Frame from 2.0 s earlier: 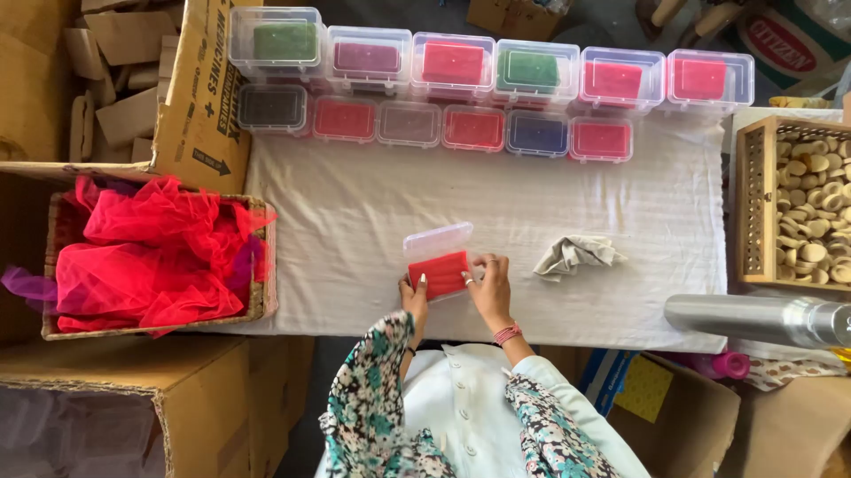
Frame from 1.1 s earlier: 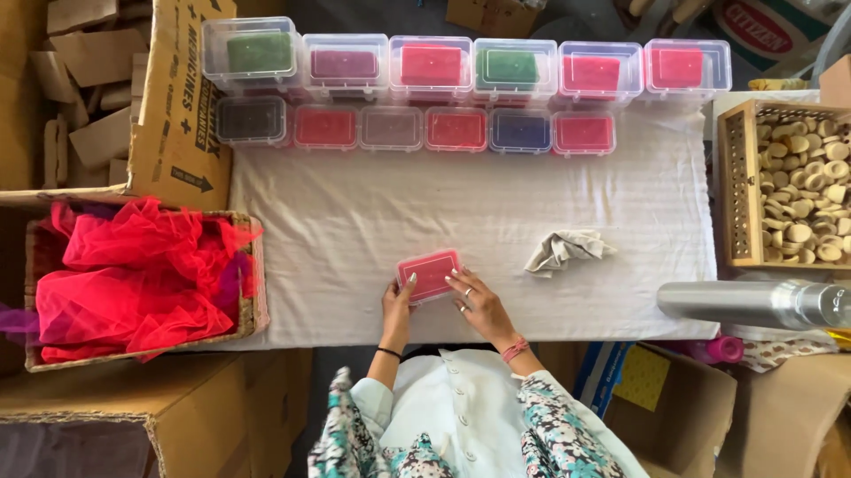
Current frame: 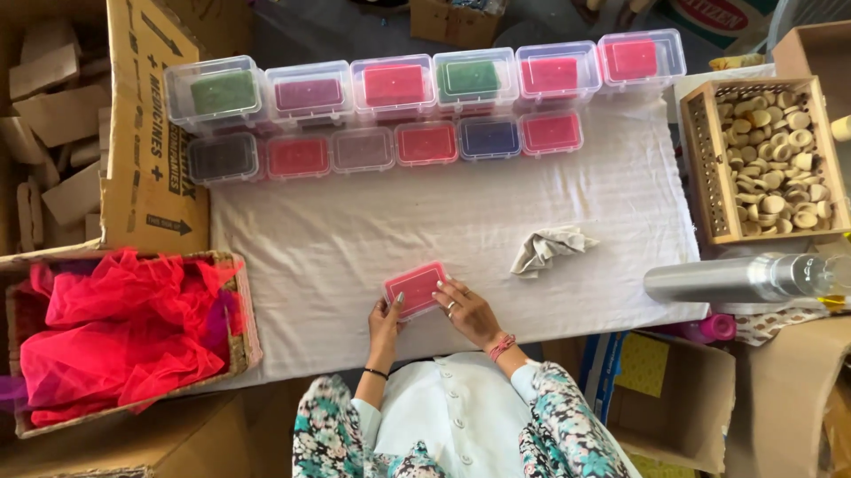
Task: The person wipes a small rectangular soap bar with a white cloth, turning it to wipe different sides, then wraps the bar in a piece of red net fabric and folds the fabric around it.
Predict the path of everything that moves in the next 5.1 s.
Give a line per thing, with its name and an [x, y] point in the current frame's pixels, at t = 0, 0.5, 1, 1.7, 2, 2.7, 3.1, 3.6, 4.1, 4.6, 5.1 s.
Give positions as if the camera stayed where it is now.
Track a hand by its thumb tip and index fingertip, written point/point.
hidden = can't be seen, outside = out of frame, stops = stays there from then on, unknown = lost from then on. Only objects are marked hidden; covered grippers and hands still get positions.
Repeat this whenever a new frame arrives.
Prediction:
small clear plastic box with red contents: [416, 289] [414, 292] [416, 292] [417, 293] [432, 286] [587, 183] [616, 150] [608, 130] [602, 123] stops
left hand: [399, 296]/[398, 293] [399, 296]/[396, 292] [402, 297]/[397, 294] [401, 297]/[397, 293] [409, 295]/[408, 289] [428, 304]/[439, 304] [427, 308]/[438, 307] [427, 307]/[439, 307] [428, 304]/[441, 306] [430, 306]/[442, 304] [243, 317]/[241, 303]
right hand: [444, 305]/[436, 294] [440, 320]/[431, 290] [445, 310]/[434, 293] [442, 313]/[435, 293] [457, 291]/[473, 266] [594, 216]/[590, 214] [625, 178]/[625, 179] [626, 146]/[627, 151] [624, 149]/[628, 148] [525, 269]/[532, 243] [550, 259]/[548, 244]

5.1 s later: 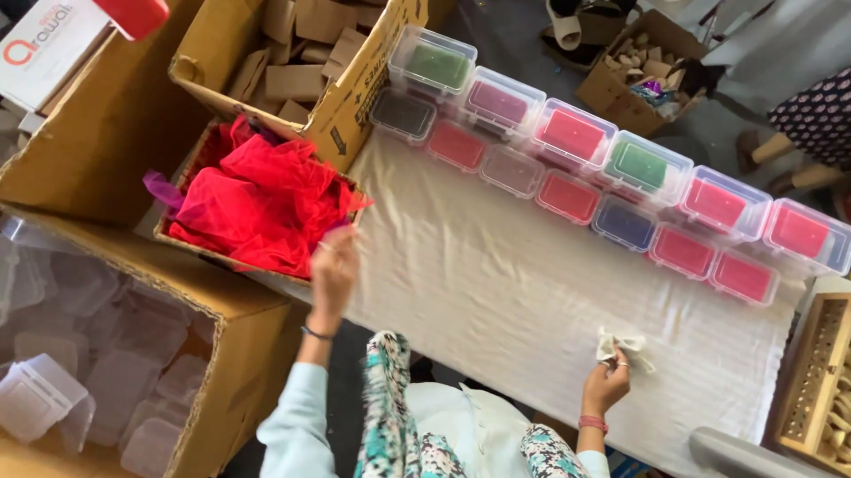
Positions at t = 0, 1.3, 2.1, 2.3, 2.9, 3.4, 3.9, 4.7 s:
white cloth: [621, 349] [586, 342] [590, 343] [592, 347] [584, 339] [594, 347] [594, 349] [515, 296]
stack of tan soap bars: hidden [261, 17] [309, 75] [298, 77] [454, 240] [458, 250] [447, 260] [450, 257]
tan rectangular soap bar: hidden [266, 33] hidden hidden [435, 247] [448, 252] [455, 265] [506, 311]
left hand: [348, 244]/[354, 232] [256, 48]/[233, 27] [298, 99]/[294, 76] [280, 96]/[279, 70] [431, 254]/[428, 245] [455, 266]/[423, 231] [465, 282]/[451, 240] [505, 295]/[520, 294]
right hand: [607, 358]/[614, 344] [555, 357]/[573, 339] [555, 357]/[575, 340] [555, 359]/[578, 341] [553, 355]/[563, 333] [565, 361]/[573, 341] [573, 357]/[579, 342] [518, 313]/[520, 308]

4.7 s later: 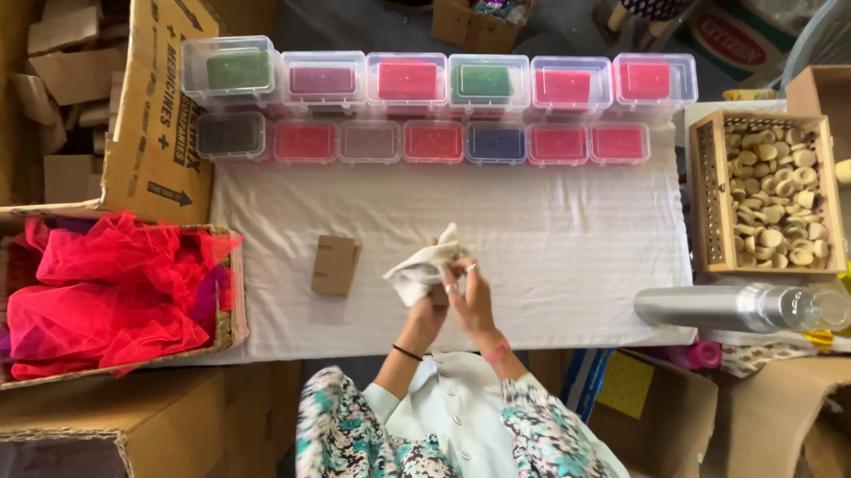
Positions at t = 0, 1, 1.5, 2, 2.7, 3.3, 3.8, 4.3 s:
white cloth: [425, 268] [431, 260] [431, 236] [422, 252] [450, 223] [414, 258] [404, 279] [420, 293]
tan rectangular soap bar: [439, 281] [434, 274] [432, 270] [427, 279] [451, 266] [422, 246] [423, 263] [442, 278]
left hand: [430, 268]/[446, 259] [432, 266]/[448, 255] [403, 251]/[433, 242] [400, 254]/[430, 241] [443, 266]/[449, 245] [407, 253]/[429, 236] [408, 271]/[432, 256] [430, 281]/[454, 273]
right hand: [444, 280]/[446, 274] [450, 274]/[441, 238] [442, 273]/[441, 234] [431, 295]/[424, 262] [454, 264]/[456, 225] [427, 307]/[412, 275] [429, 310]/[416, 279] [437, 307]/[426, 274]

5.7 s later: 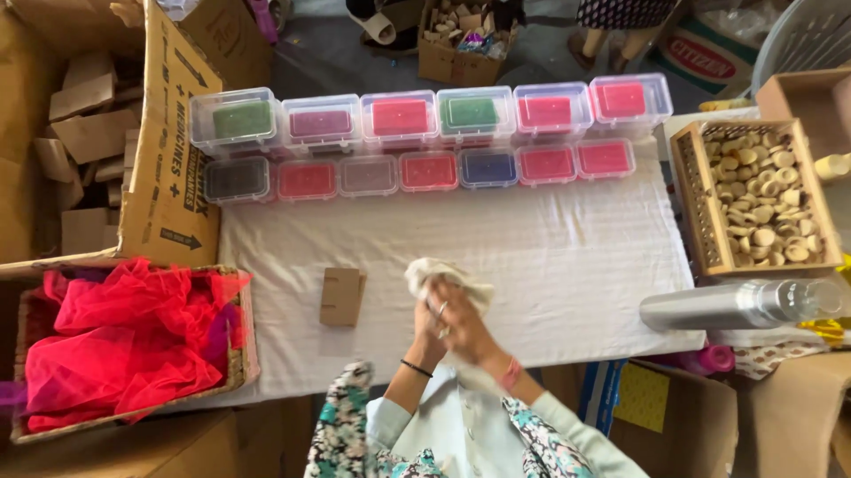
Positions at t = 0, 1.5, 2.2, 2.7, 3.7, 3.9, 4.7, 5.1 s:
white cloth: [443, 279] [435, 287] [447, 236] [445, 253] [438, 264] [457, 241] [430, 253] [466, 247]
tan rectangular soap bar: hidden [427, 261] [445, 291] [454, 286] [430, 286] [450, 283] stops
left hand: [434, 286]/[447, 278] [406, 266]/[438, 253] [420, 281]/[457, 267] [442, 278]/[458, 267] [416, 272]/[441, 266] [441, 274]/[458, 268] [415, 275]/[440, 259] [442, 273]/[445, 268]
right hand: [432, 317]/[430, 281] [429, 328]/[426, 287] [443, 266]/[445, 230] [459, 251]/[453, 228] [441, 303]/[438, 274] [449, 277]/[453, 251] [437, 290]/[427, 260] [487, 246]/[477, 249]

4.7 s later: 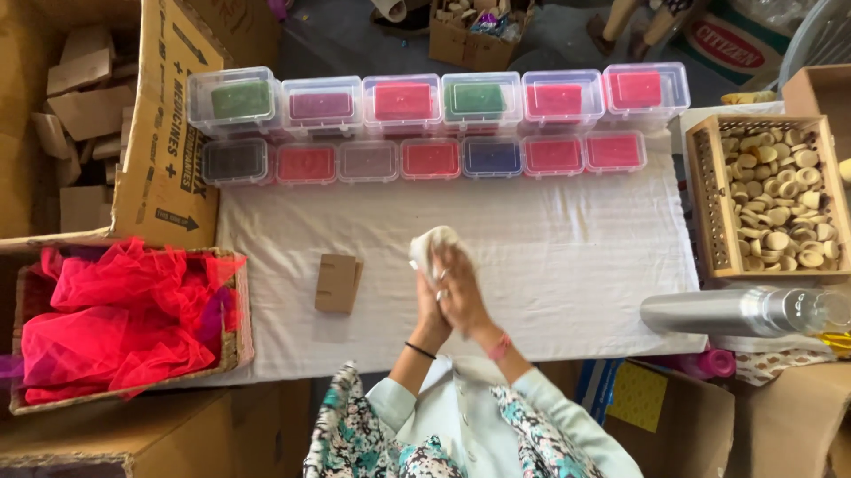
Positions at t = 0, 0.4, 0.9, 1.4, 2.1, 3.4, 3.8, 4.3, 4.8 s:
white cloth: [432, 247] [470, 241] [460, 238] [444, 242] [478, 246] [456, 272] [471, 264] [449, 281] [436, 282]
tan rectangular soap bar: [451, 277] [451, 276] [459, 283] [448, 286] [459, 290] [475, 301] [444, 282] [432, 271] [435, 270]
left hand: [416, 268]/[443, 252] [444, 267]/[448, 262] [448, 267]/[450, 261] [435, 271]/[455, 263] [447, 279]/[456, 279] [455, 286]/[466, 298] [422, 276]/[428, 262] [418, 275]/[443, 268] [390, 279]/[435, 265]
right hand: [437, 285]/[428, 254] [492, 242]/[481, 244] [477, 266]/[477, 230] [456, 268]/[456, 238] [497, 232]/[484, 251] [470, 265]/[466, 268] [486, 274]/[480, 272] [454, 318]/[447, 297] [438, 322]/[421, 302]

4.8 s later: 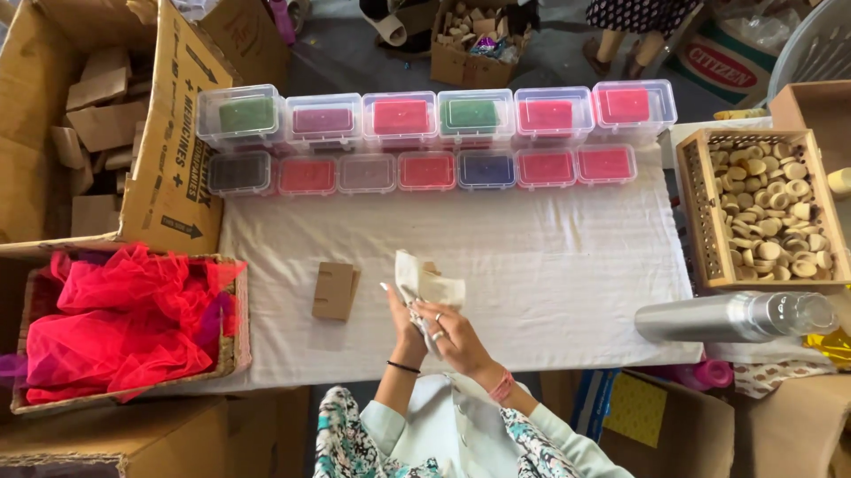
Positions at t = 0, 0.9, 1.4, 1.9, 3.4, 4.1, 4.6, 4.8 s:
white cloth: [428, 287] [471, 264] [446, 291] [438, 294] [434, 272] [457, 283] [444, 248] [423, 281]
tan rectangular soap bar: [428, 276] [466, 309] [438, 291] [426, 276] hidden [415, 286] [441, 283] [432, 285]
left hand: [384, 284]/[429, 272] [456, 292]/[461, 308] [447, 304]/[434, 279] [420, 284]/[447, 275] [421, 278]/[422, 274] [388, 283]/[421, 276] [429, 287]/[450, 280] [416, 282]/[438, 272]
right hand: [430, 326]/[414, 306] [477, 262]/[475, 275] [456, 315]/[447, 294] [436, 321]/[440, 285] [438, 310]/[440, 282] [481, 303]/[471, 275] [443, 295]/[453, 260] [428, 340]/[426, 302]

